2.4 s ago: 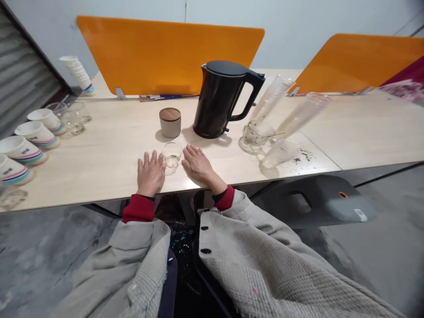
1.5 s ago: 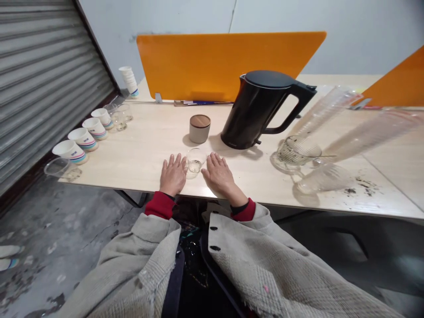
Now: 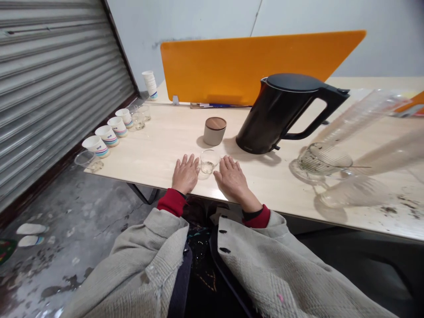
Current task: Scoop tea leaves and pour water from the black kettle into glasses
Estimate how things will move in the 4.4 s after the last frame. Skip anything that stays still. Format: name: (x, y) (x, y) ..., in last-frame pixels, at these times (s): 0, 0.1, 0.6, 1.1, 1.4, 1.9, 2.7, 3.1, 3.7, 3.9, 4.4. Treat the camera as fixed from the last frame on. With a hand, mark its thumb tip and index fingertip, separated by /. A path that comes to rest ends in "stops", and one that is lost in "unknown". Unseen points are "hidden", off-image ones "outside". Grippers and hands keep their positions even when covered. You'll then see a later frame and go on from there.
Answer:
left hand: (198, 168)/(198, 159) (197, 168)/(198, 158) (198, 167)/(198, 158) (198, 167)/(198, 158) (197, 167)/(199, 158) (197, 167)/(198, 158) (198, 167)/(198, 158) (198, 167)/(199, 158) (197, 168)/(197, 159) (184, 167)/(183, 159) (163, 165)/(161, 159)
right hand: (216, 171)/(221, 159) (216, 171)/(221, 159) (215, 171)/(221, 159) (216, 171)/(221, 158) (216, 170)/(220, 158) (215, 170)/(220, 158) (216, 170)/(220, 158) (215, 170)/(220, 158) (210, 172)/(217, 153) (206, 172)/(213, 153) (206, 168)/(211, 157)

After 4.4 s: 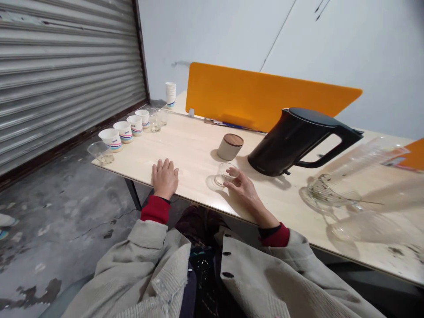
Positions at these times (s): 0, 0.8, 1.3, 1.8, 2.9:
clear plastic cup: (225, 175) (198, 146) (157, 135) (149, 133) (150, 131)
right hand: (223, 180)/(226, 170) (194, 151)/(202, 143) (156, 140)/(164, 138) (150, 135)/(157, 135) (153, 137)/(159, 133)

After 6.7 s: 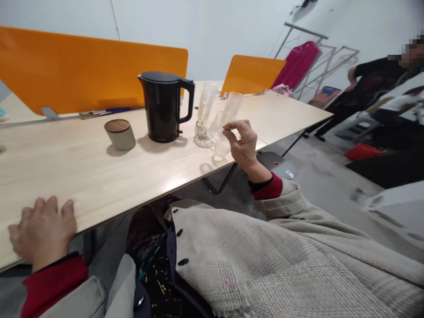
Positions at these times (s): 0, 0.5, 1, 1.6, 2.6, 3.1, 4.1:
clear plastic cup: (223, 144) (134, 157) (123, 161) (125, 158) stops
beige ceramic tea canister: (121, 137) (121, 137) (121, 137) (121, 137) (122, 138) (122, 138) (137, 180)
round wooden lid: (117, 125) (117, 125) (117, 125) (117, 125) (118, 128) (118, 129) (132, 171)
left hand: (70, 200)/(68, 202) (69, 201)/(63, 204) (70, 202)/(62, 203) (69, 201)/(61, 202) (121, 180)/(119, 168) (120, 181)/(121, 169) (127, 192)/(118, 176)
right hand: (224, 130)/(220, 128) (137, 155)/(135, 160) (125, 162)/(121, 165) (159, 160)/(154, 154) (113, 132)/(118, 118) (114, 139)/(115, 120) (127, 189)/(125, 159)

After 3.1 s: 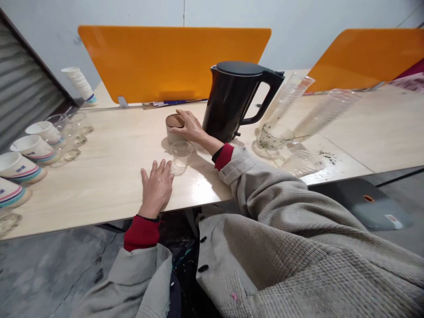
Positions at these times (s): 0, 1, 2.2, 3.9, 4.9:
beige ceramic tea canister: (176, 130) (188, 179) (181, 177) (187, 179) (188, 178)
round wooden lid: (175, 121) (188, 171) (192, 162) (232, 161) (232, 161)
long golden spoon: (293, 139) (293, 139) (293, 139) (308, 124) (203, 180)
left hand: (170, 174)/(170, 162) (180, 191)/(170, 170) (192, 189)/(175, 163) (196, 191)/(178, 165) (198, 193)/(179, 167)
right hand: (169, 130)/(173, 110) (180, 188)/(182, 156) (180, 168)/(182, 149) (335, 126)/(320, 124) (210, 172)/(205, 178)

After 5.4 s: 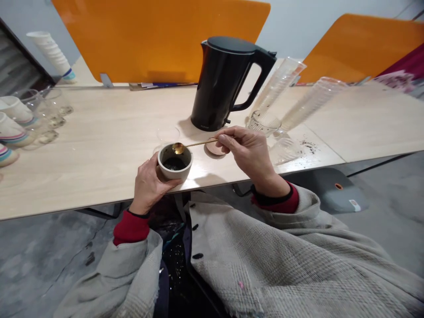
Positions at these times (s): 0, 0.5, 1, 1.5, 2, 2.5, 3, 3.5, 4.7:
beige ceramic tea canister: (175, 164) (175, 164) (174, 164) (173, 163) (173, 163) (174, 163) (176, 164) (172, 167) (170, 109)
round wooden lid: (215, 148) (215, 148) (215, 148) (215, 148) (215, 148) (215, 147) (203, 148) (170, 163) (169, 96)
long golden spoon: (197, 144) (186, 117) (199, 115) (296, 105) (276, 125) stops
left hand: (182, 178)/(164, 151) (180, 179)/(163, 152) (180, 178)/(164, 152) (180, 175)/(162, 150) (180, 176)/(163, 150) (181, 177)/(164, 151) (182, 180)/(165, 153) (182, 181)/(166, 153) (178, 180)/(174, 171)
right hand: (215, 135)/(215, 140) (206, 117)/(197, 121) (218, 108)/(215, 113) (321, 102)/(314, 106) (288, 117)/(289, 117) (209, 151)/(214, 133) (193, 162)/(193, 132) (162, 181)/(162, 148) (162, 107)/(162, 88)

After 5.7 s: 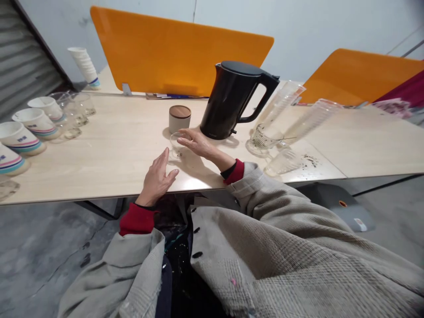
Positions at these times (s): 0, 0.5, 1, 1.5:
right hand: (174, 139)/(174, 132) (222, 112)/(226, 105) unknown

